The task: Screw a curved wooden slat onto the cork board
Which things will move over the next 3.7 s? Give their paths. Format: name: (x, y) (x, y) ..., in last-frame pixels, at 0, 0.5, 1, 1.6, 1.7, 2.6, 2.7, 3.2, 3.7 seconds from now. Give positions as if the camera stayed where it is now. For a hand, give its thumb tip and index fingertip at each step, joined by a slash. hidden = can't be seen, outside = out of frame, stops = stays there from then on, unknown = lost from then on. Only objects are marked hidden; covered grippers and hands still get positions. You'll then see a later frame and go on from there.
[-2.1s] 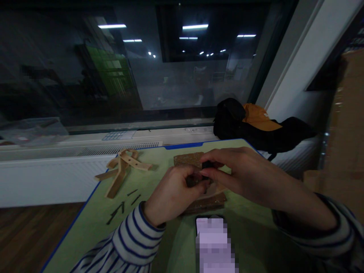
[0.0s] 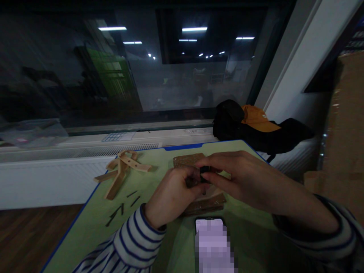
left hand: (205, 184)/(204, 182) (204, 184)/(206, 185) (204, 184)/(206, 185) (206, 184)/(208, 183) (206, 184)/(207, 183) (208, 185)/(211, 185) (208, 186)/(211, 185) (208, 186)/(211, 183) (209, 186)/(209, 180)
right hand: (206, 176)/(195, 174) (204, 178)/(197, 176) (206, 177)/(195, 169) (206, 175)/(197, 170) (207, 177)/(197, 169) (209, 177)/(199, 179) (210, 177)/(203, 180) (210, 176)/(202, 175) (209, 176)/(204, 174)

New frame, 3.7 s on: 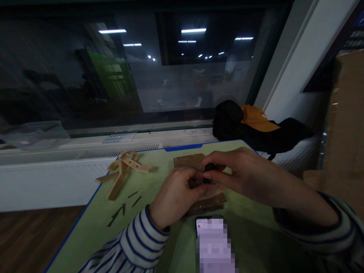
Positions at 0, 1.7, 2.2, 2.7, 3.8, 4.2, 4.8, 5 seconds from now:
left hand: (209, 186)/(208, 180) (197, 202)/(203, 194) unknown
right hand: (208, 175)/(204, 174) (209, 174)/(200, 172) (208, 171)/(198, 167) (208, 173)/(200, 170) (201, 171)/(202, 170) (201, 173)/(195, 164) (204, 171)/(195, 166) (204, 171)/(196, 166)

